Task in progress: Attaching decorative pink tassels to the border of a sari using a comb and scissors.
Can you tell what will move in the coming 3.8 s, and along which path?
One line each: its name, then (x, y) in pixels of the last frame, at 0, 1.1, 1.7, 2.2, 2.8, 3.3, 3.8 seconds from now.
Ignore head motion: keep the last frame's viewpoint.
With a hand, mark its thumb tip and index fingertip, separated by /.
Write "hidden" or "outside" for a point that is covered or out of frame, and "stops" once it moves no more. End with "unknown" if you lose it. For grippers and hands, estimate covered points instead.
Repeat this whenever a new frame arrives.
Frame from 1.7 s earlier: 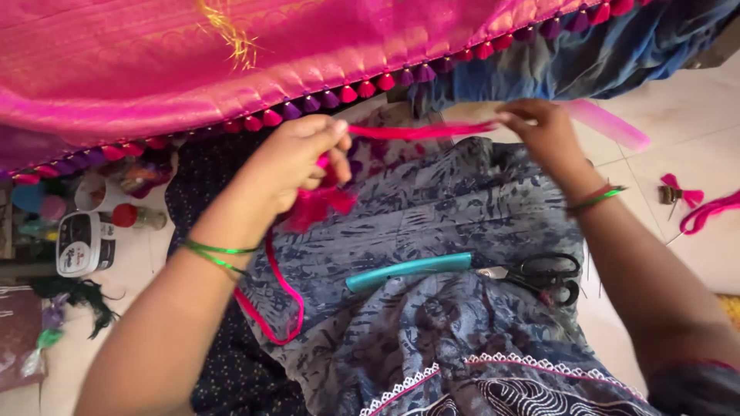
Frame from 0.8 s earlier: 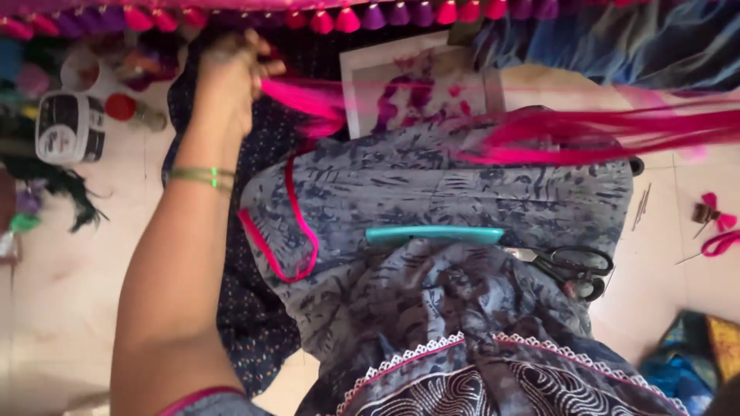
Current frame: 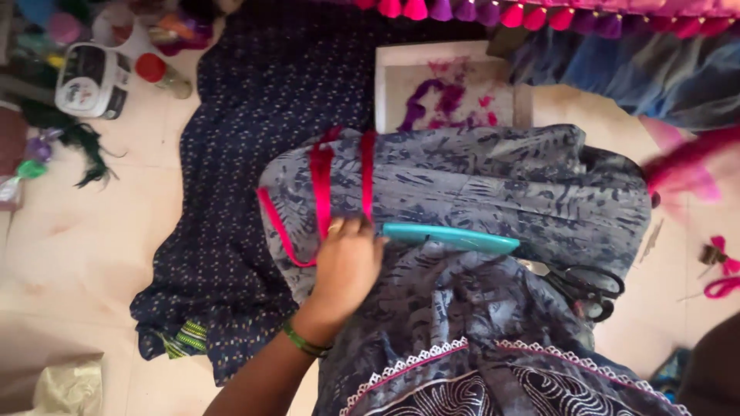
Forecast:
pink thread bundle: (694, 156) (502, 171) (540, 139) (570, 119) (496, 127) (515, 127) (497, 167)
pink thread strand: (345, 225) (336, 240) stops
left hand: (385, 238)/(372, 228) (545, 151)/(504, 145) (514, 111)/(510, 92) (524, 105)/(522, 91) (460, 96)/(461, 89) (497, 89)/(484, 77) (494, 152)/(470, 171)
right hand: (672, 177)/(657, 174) (516, 169)/(510, 153) (607, 159)/(601, 157) (670, 145)/(675, 135) (573, 147)/(561, 151) (595, 189)/(582, 166) (538, 176)/(528, 182)

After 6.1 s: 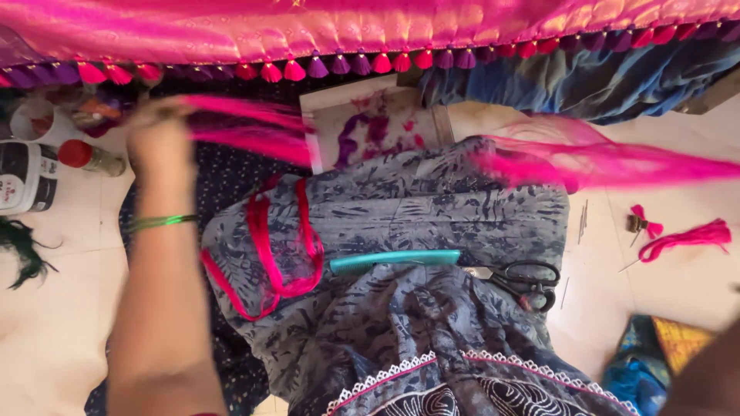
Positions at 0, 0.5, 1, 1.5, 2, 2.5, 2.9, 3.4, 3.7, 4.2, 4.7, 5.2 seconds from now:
pink thread bundle: hidden hidden hidden (478, 216) (442, 197) (423, 138) (424, 128) (400, 121) (395, 122) (402, 136) (427, 132) (438, 142)
pink thread strand: (243, 125) (283, 141) (329, 236) (375, 250) stops
left hand: (188, 112)/(196, 106) (271, 105)/(279, 103) (374, 262)/(358, 242) (430, 253)/(429, 235) (454, 161)/(419, 179) (406, 124)/(392, 113) (409, 88)/(401, 72) (399, 73)/(376, 62) (345, 37)/(339, 34) (416, 102)/(399, 89) (373, 92)/(373, 81) (434, 133)/(421, 130)

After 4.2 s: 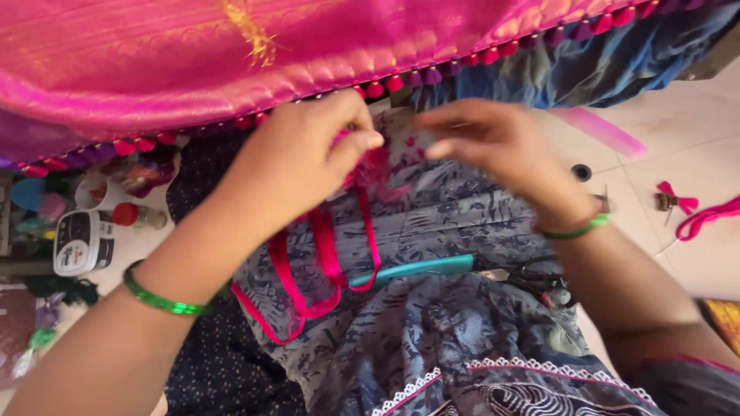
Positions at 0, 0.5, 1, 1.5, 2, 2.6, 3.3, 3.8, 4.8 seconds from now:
pink thread bundle: (368, 171) (399, 161) (407, 169) (417, 162) (439, 186) (400, 190) (440, 175) (398, 206) (438, 164)
left hand: (374, 141)/(358, 131) (337, 137)/(337, 127) (400, 162)/(390, 161) (351, 159)/(352, 147) (368, 178)/(360, 171) (368, 182)/(367, 168) (387, 185)/(376, 182) (393, 193)/(391, 203) (397, 192)/(390, 188)
right hand: (437, 153)/(424, 122) (481, 156)/(473, 162) (433, 164)/(418, 139) (502, 152)/(493, 160) (529, 183)/(524, 201) (437, 196)/(432, 204) (536, 160)/(524, 178) (407, 213)/(397, 189) (506, 125)/(508, 126)

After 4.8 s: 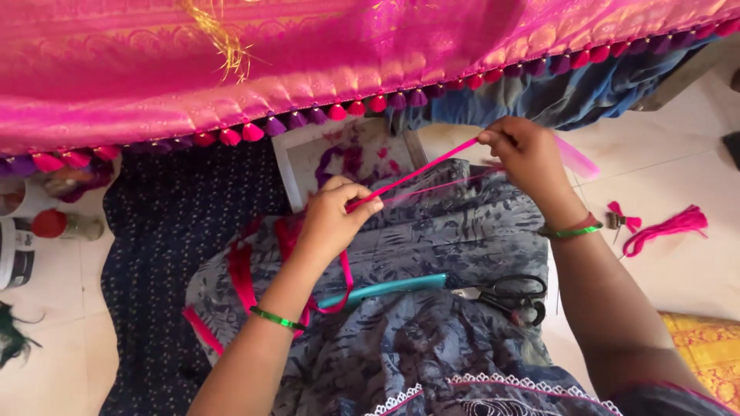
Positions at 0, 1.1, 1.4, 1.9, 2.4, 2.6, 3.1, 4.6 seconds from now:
pink thread bundle: (416, 173) (415, 180) (406, 169) (382, 206) (563, 178) (672, 162) (411, 176) (335, 223)
left hand: (376, 202)/(368, 197) (335, 190)/(343, 204) (370, 170)/(379, 184) (273, 176)/(282, 181) (145, 205)/(144, 213) (215, 181)/(225, 186) (349, 159)/(343, 164) (239, 204)/(253, 202)
right hand: (482, 137)/(484, 138) (497, 168)/(492, 169) (390, 216)/(377, 202) (497, 190)/(491, 199) unknown

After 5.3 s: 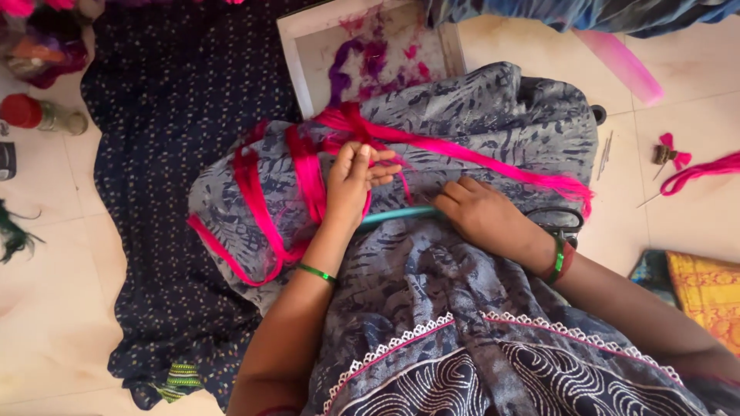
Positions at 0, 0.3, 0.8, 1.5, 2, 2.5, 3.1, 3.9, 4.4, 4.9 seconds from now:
teal comb: (399, 214) (404, 218) (528, 190) (676, 212) (717, 110) (688, 114) (632, 139) (653, 230) stops
pink thread bundle: (364, 156) (371, 158) (375, 160) (497, 116) (520, 133) (496, 160) (493, 156) (511, 153) (481, 131) (350, 179)
left hand: (364, 147)/(374, 153) (363, 148)/(373, 155) (358, 149)/(368, 157) (507, 134)/(508, 131) (476, 111)/(485, 119) (462, 138)/(464, 148) (449, 135)/(452, 145) (480, 124)/(483, 135) (392, 83)/(401, 93) (115, 226)/(87, 226)
right hand: (450, 218)/(439, 206) (446, 223)/(441, 209) (594, 210)/(582, 190) (527, 155)/(506, 153) (709, 132)/(687, 145) (663, 175)/(676, 156) (632, 186)/(642, 177) (556, 158)/(560, 137) (568, 144)/(554, 152) (510, 132)/(502, 143)

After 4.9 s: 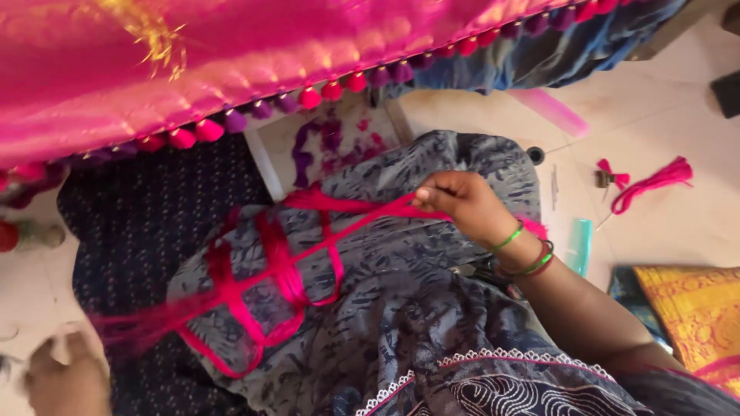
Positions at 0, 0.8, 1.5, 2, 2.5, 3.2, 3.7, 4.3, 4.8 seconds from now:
black-handled scissors: (486, 272) (486, 272) (490, 274) (503, 279) (405, 248) (475, 269) (482, 267) stops
pink thread bundle: (289, 261) (275, 268) (240, 287) (218, 294) (209, 294) (205, 302) (248, 279) (272, 245) (262, 257)
left hand: (77, 346)/(50, 351) (406, 224)/(400, 220) (346, 183)/(339, 184) (313, 171)/(313, 174) (312, 169)/(310, 171) (302, 153)/(293, 152) (315, 176)/(308, 177) (342, 186)/(334, 186) (356, 193)/(348, 195)
right hand: (421, 195)/(420, 203) (414, 214)/(415, 216) (507, 310)/(484, 283) (531, 310)/(520, 284) (441, 286)/(432, 288) (487, 299)/(486, 285) (589, 179)/(587, 176) (541, 171)/(553, 156) (574, 173)/(590, 164)

